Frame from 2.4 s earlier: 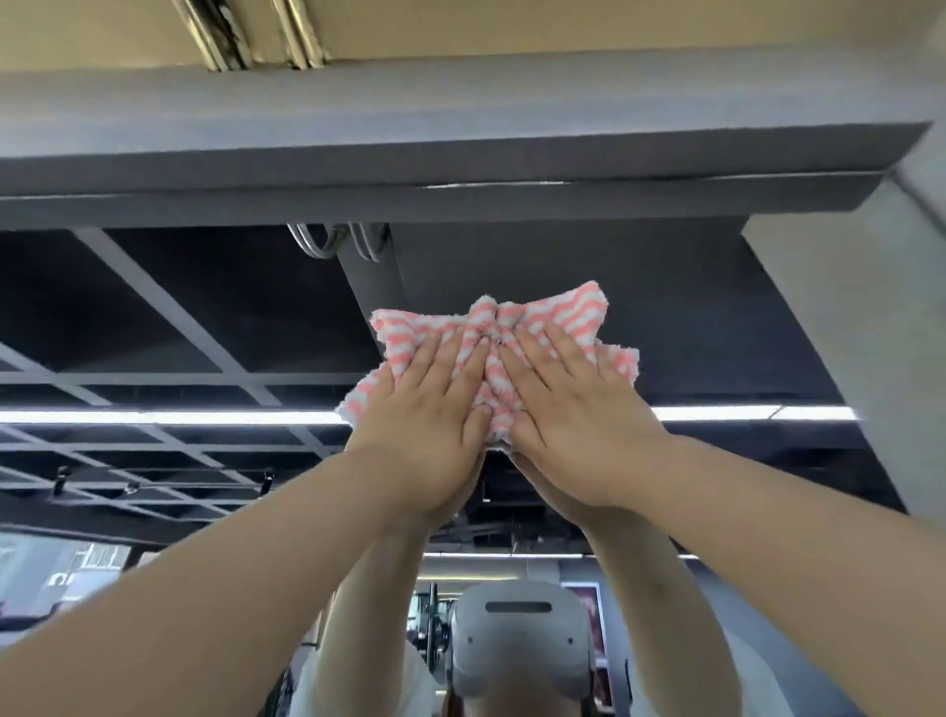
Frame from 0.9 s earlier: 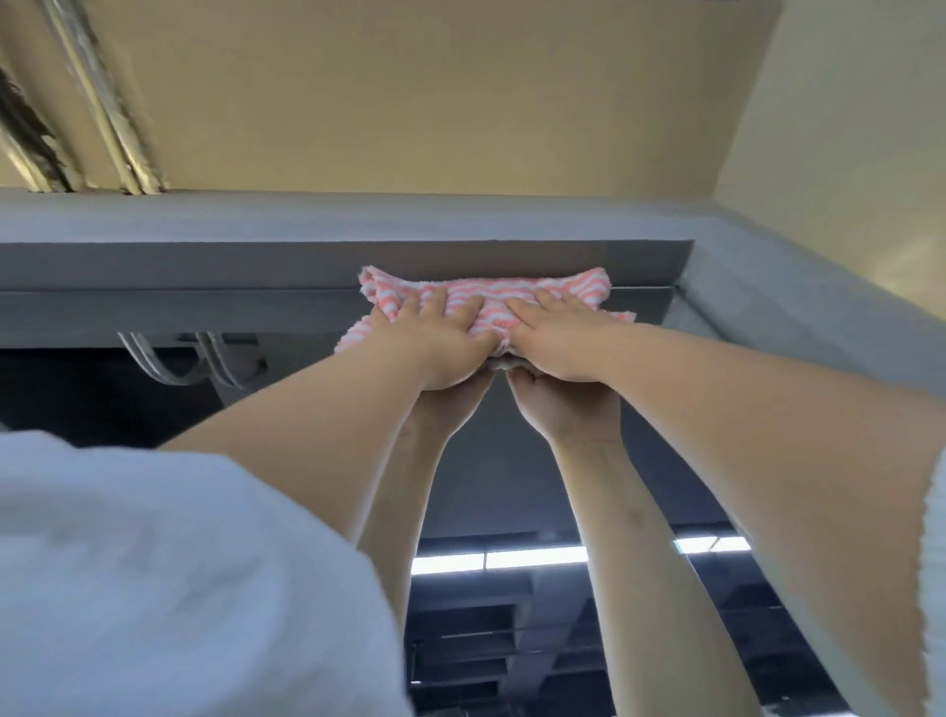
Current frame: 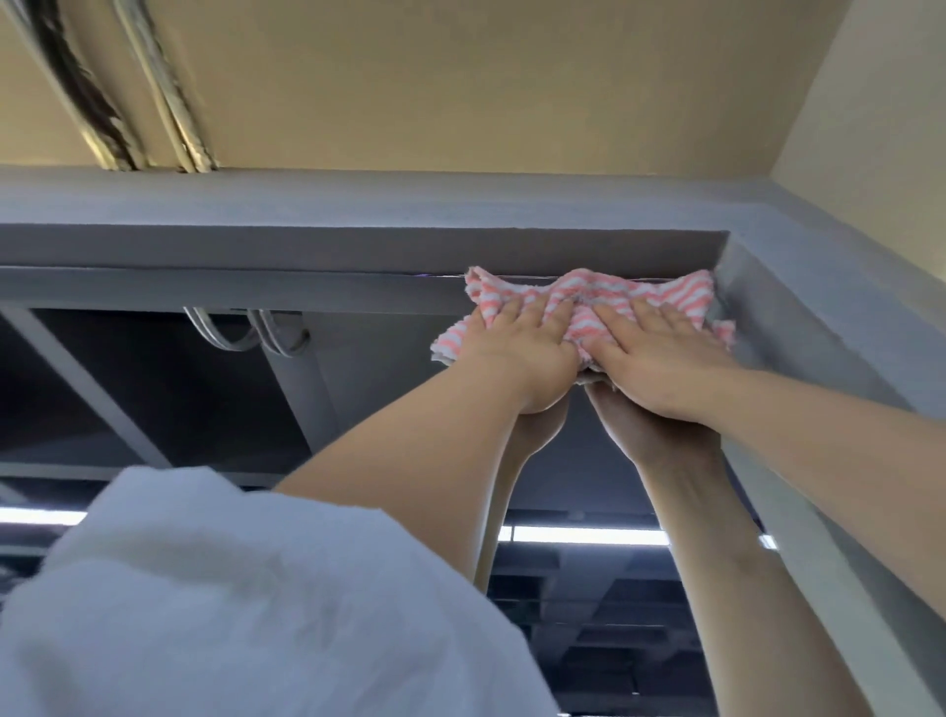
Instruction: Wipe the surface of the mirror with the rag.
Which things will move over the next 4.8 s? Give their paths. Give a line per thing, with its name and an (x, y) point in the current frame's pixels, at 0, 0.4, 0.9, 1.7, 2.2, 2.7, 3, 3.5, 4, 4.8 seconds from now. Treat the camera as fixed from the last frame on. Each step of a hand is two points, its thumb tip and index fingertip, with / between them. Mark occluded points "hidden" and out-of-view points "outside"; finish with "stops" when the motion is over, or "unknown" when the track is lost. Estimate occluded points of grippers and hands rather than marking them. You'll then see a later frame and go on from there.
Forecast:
pink and white striped rag: (584, 313) (366, 337) (148, 390) (590, 414) (704, 468) (240, 522) (177, 640) outside outside outside
left hand: (565, 329)/(562, 285) (338, 357)/(356, 308) (125, 416)/(164, 358) (604, 454)/(581, 374) (703, 514)/(692, 423) (170, 617)/(258, 477) outside/(148, 594) outside outside unknown
right hand: (592, 331)/(594, 293) (358, 359)/(366, 313) (129, 427)/(165, 354) (626, 451)/(619, 379) (725, 520)/(731, 431) (171, 613)/(273, 484) outside/(243, 606) outside outside outside

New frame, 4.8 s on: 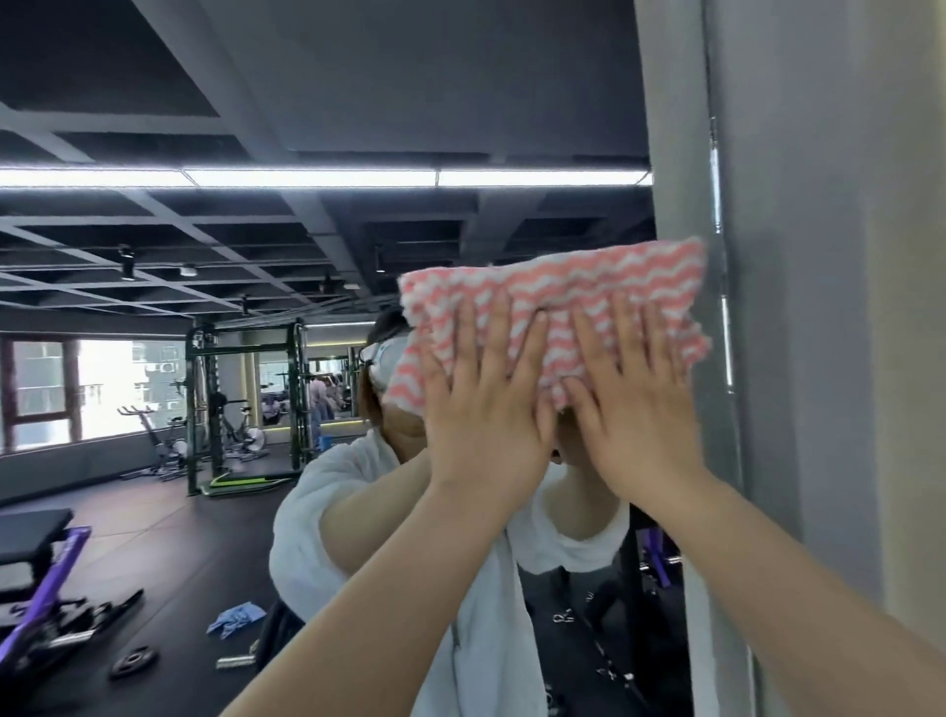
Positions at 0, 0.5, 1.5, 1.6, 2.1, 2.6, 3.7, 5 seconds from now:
pink and white striped rag: (550, 322) (642, 488) (639, 536) (644, 588) outside (605, 458) outside outside
left hand: (538, 383)/(525, 315) (624, 557)/(636, 484) (616, 590)/(613, 515) (619, 645)/(623, 571) outside (582, 519)/(561, 446) outside outside
right hand: (571, 369)/(590, 301) (654, 533)/(666, 477) (655, 599)/(667, 527) (661, 651)/(674, 577) outside (603, 496)/(618, 424) outside/(515, 699) outside/(334, 713)

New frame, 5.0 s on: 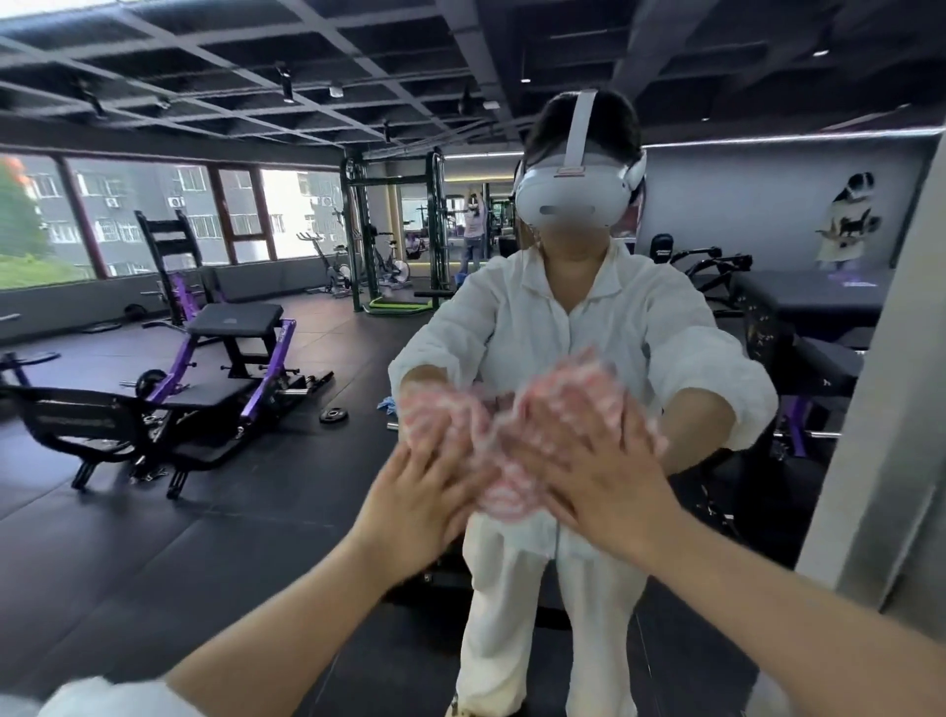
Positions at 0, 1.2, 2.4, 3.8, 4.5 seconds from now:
pink and white striped rag: (514, 444) (429, 486) (355, 424) (193, 157) (224, 388)
left hand: (475, 498)/(497, 450) (383, 550)/(400, 500) (323, 468)/(331, 409) (171, 221)/(142, 143) (178, 415)/(196, 381)
right hand: (534, 471)/(504, 416) (446, 503)/(404, 452) (381, 453)/(364, 388) (211, 197)/(205, 111) (253, 429)/(225, 387)

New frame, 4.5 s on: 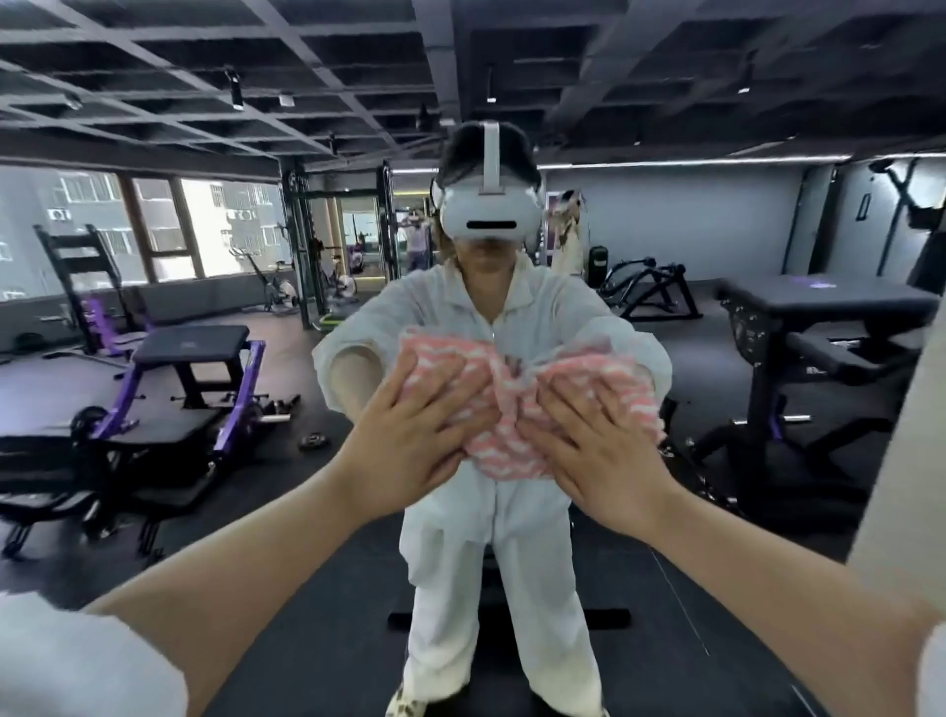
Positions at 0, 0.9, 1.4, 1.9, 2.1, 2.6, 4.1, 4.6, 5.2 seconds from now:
pink and white striped rag: (517, 402) (464, 285) (459, 308) (459, 516) (421, 388) (316, 155) (228, 487) (81, 198) (143, 538)
left hand: (460, 438)/(493, 397) (428, 337)/(426, 283) (420, 372)/(418, 294) (406, 566)/(428, 511) (371, 444)/(381, 370) (303, 215)/(286, 134) (171, 528)/(195, 468) (55, 266)/(58, 177) (70, 574)/(105, 522)
right hand: (549, 446)/(519, 402) (494, 321)/(466, 259) (466, 341)/(453, 276) (516, 549)/(453, 524) (448, 415)/(407, 380) (338, 215)/(323, 138) (321, 505)/(231, 475) (106, 239)/(103, 178) (253, 575)/(219, 544)

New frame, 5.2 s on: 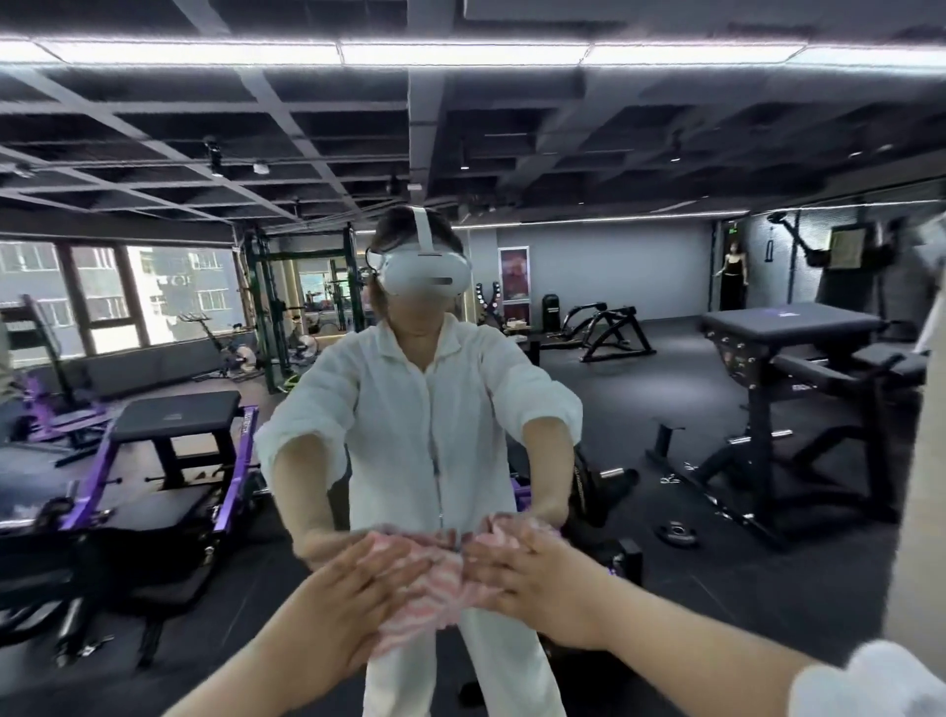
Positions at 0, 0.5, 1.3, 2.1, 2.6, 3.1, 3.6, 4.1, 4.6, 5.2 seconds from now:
pink and white striped rag: (438, 582) (386, 269) (364, 683) (153, 328) (134, 504) (172, 697) (131, 695) outside outside outside
left hand: (383, 628)/(436, 563) (361, 325)/(350, 250) outside/(324, 696) (118, 397)/(98, 322) (95, 571)/(117, 501) outside/(154, 714) outside/(80, 700) outside outside outside
right hand: (541, 606)/(495, 581) (413, 304)/(397, 259) (455, 692)/(380, 676) (178, 357)/(158, 287) (171, 522)/(135, 474) (248, 689)/(128, 709) (213, 691)/(97, 702) outside outside outside

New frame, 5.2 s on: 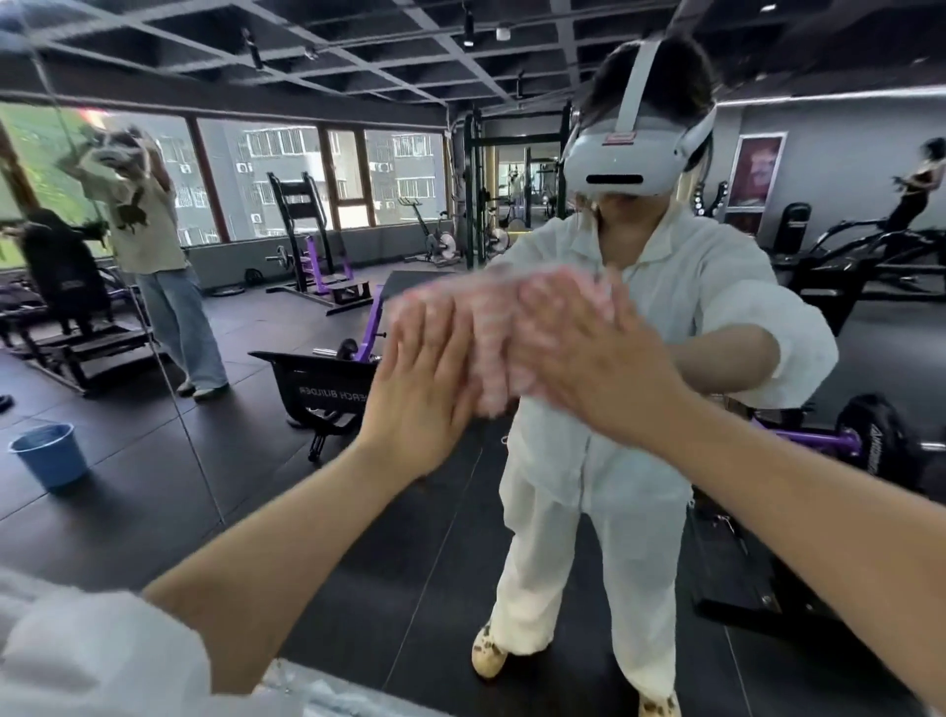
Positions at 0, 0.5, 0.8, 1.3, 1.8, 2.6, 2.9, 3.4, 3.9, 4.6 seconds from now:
pink and white striped rag: (500, 328) (473, 334) (448, 476) (406, 353) (327, 219) (298, 461) (292, 503) (296, 496) (205, 244) (144, 73)
left hand: (476, 371)/(456, 303) (456, 381)/(454, 324) (434, 539)/(441, 473) (410, 394)/(382, 343) (308, 245)/(291, 184) (295, 507)/(287, 444) (289, 553)/(288, 501) (283, 567)/(287, 491) (216, 293)/(194, 227) (146, 112)/(112, 29)
right hand: (526, 363)/(502, 305) (495, 377)/(470, 326) (507, 513)/(450, 488) (439, 383)/(401, 338) (340, 268)/(329, 199) (344, 503)/(292, 476) (334, 528)/(280, 503) (348, 518)/(279, 483) (199, 278)/(199, 229) (146, 124)/(131, 49)

